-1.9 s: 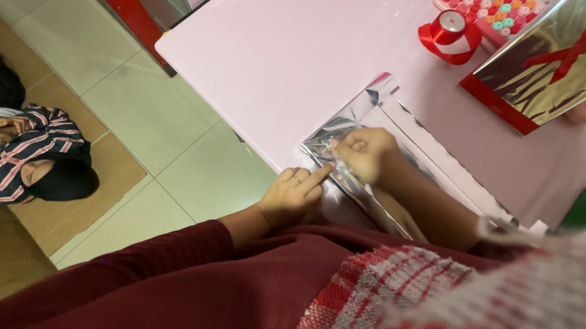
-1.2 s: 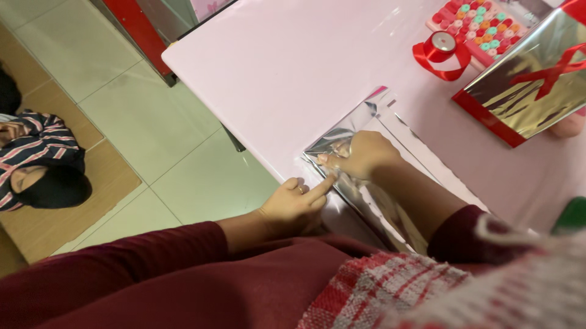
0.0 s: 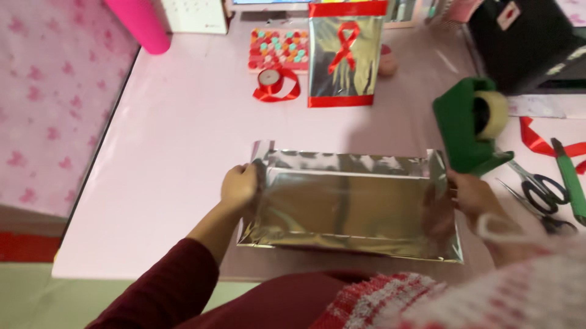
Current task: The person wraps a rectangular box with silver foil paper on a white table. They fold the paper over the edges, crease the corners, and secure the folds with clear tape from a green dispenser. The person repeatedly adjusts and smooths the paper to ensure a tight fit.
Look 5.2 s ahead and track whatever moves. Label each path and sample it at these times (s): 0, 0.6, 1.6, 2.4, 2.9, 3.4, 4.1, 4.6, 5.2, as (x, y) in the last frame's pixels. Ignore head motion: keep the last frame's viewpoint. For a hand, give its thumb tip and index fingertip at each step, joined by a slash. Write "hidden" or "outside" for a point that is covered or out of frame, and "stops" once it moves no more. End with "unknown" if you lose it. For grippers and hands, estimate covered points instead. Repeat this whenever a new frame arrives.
silver foil-wrapped box: (350, 205) (341, 199) (338, 199) (333, 205) (331, 205) (317, 204) (320, 201) (328, 191) (326, 199)
left hand: (252, 167)/(254, 176) (347, 175)/(349, 153) (415, 181)/(406, 168) (419, 186)/(404, 166) (411, 182)/(401, 166) (402, 183)/(387, 172) (400, 181)/(393, 168) (399, 176)/(394, 167) (399, 173)/(393, 163)
right hand: (452, 173)/(443, 177) (452, 156)/(433, 155) (430, 153)/(414, 145) (421, 122)/(397, 134) (519, 141)/(527, 133) (406, 155)/(394, 156) (380, 134)/(391, 133) (483, 142)/(479, 144) (451, 181)/(454, 187)

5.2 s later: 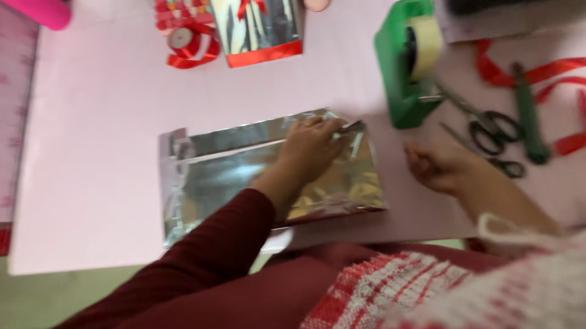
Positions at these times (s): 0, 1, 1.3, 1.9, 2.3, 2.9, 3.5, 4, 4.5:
piece of clear tape: (407, 146) (328, 102) (330, 110) (326, 120) (324, 118) (328, 119) hidden hidden hidden
left hand: (347, 137)/(341, 124) (346, 144)/(339, 133) (346, 143)/(339, 133) (345, 141)/(338, 134) (345, 139)/(336, 134) (344, 140)/(338, 132) (345, 141)/(338, 132) (346, 139)/(340, 129) (365, 140)/(341, 102)
right hand: (411, 133)/(415, 139) (327, 94)/(326, 97) (329, 104)/(335, 107) (328, 122)/(340, 120) (331, 122)/(338, 118) (329, 126)/(349, 97) (341, 111)/(352, 100) (337, 111)/(346, 93) (363, 125)/(358, 121)

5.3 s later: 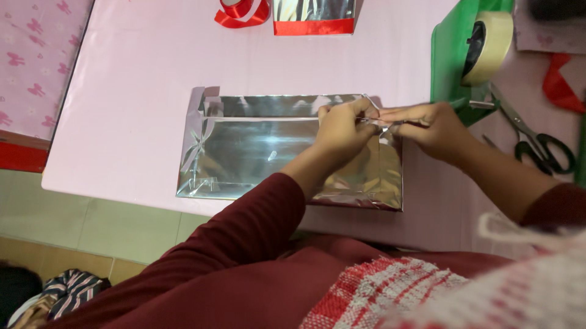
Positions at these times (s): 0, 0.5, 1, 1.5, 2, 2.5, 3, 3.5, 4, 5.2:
silver foil-wrapped box: (291, 151) (292, 143) (291, 138) (285, 140) (286, 145) (281, 139) (283, 138) (285, 141) (283, 143) (290, 143)
left hand: (377, 129)/(372, 123) (401, 168)/(384, 125) (399, 163)/(385, 123) (396, 155)/(384, 127) (396, 153)/(381, 133) (386, 148)/(380, 127) (373, 147)/(370, 107) (378, 149)/(367, 114) (376, 153)/(368, 117) (381, 155)/(368, 116)
right hand: (397, 131)/(384, 118) (392, 115)/(387, 106) (392, 119)/(404, 112) (478, 69)/(476, 81) (466, 94)/(468, 103) (373, 103)/(381, 114) (385, 88)/(386, 84) (378, 109)/(390, 90) (384, 98)/(389, 84) (386, 133)/(403, 131)

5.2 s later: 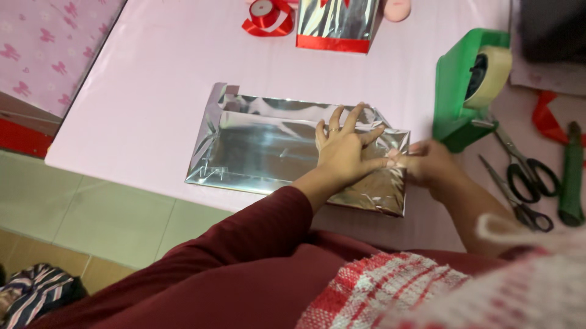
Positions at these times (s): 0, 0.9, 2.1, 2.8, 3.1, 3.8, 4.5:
silver foil-wrapped box: (300, 150) (301, 147) (294, 147) (309, 152) (297, 161) (291, 153) (287, 143)
left hand: (390, 168)/(380, 131) (390, 160)/(398, 141) (382, 174)/(385, 118) (265, 112)/(245, 101) (170, 106)/(191, 110) (214, 100)/(233, 123) (218, 133)/(226, 125)
right hand: (394, 150)/(409, 150) (477, 127)/(473, 127) (385, 150)/(405, 163) (383, 133)/(392, 115) (275, 117)/(271, 107) (240, 101)/(236, 102) (232, 109)/(248, 104)

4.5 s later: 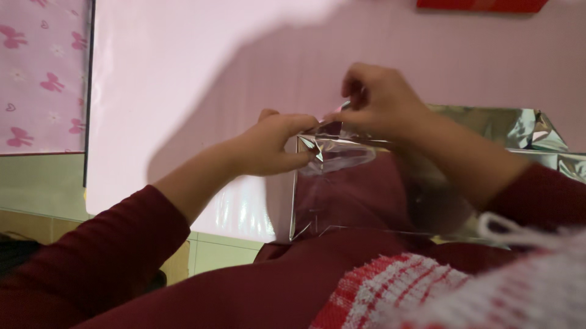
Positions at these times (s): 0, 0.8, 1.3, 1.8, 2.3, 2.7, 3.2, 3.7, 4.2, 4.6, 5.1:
silver foil-wrapped box: (435, 178) (464, 201) (397, 172) (367, 163) (394, 172) (403, 193) (441, 210) (438, 216) (438, 206) (439, 201) (435, 201)
piece of clear tape: hidden hidden hidden outside outside (397, 45) (339, 82) (339, 130) (335, 119) hidden hidden
left hand: (310, 157)/(318, 140) (310, 127)/(327, 128) (266, 111)/(277, 105) (272, 94)/(259, 91) (275, 94)/(274, 99) (282, 123)/(303, 109) (318, 132)/(318, 111) (331, 143)/(327, 99) (320, 136)/(324, 100) (283, 112)/(306, 103) (302, 128)/(303, 127)
right hand: (331, 121)/(344, 100) (359, 105)/(375, 83) outside outside outside (412, 48)/(391, 59) (348, 82)/(350, 85) (338, 135)/(364, 97) (341, 121)/(370, 83) (355, 101)/(346, 84) (317, 147)/(303, 127)

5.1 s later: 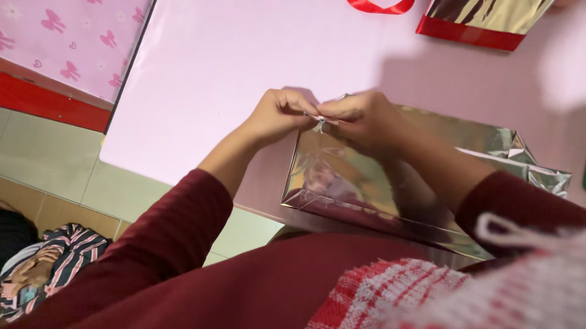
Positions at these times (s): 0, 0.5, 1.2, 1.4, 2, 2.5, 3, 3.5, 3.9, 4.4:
silver foil-wrapped box: (417, 178) (413, 169) (462, 187) (448, 189) (448, 189) (448, 189) (448, 189) (436, 190) (441, 198) (450, 189)
piece of clear tape: hidden hidden hidden hidden outside outside (408, 103) (373, 74) (368, 97) (368, 84)
left hand: (314, 117)/(315, 116) (309, 158)/(311, 124) (341, 139)/(333, 120) (519, 131)/(514, 115) outside outside (408, 110)/(385, 112) (346, 132)/(354, 129) (357, 144)/(353, 144) (355, 167)/(353, 143)
right hand: (325, 130)/(317, 112) (320, 169)/(318, 118) (428, 164)/(441, 158) outside outside outside (430, 118)/(420, 106) (392, 76)/(379, 85) (397, 97)/(378, 106) (390, 93)/(377, 96)

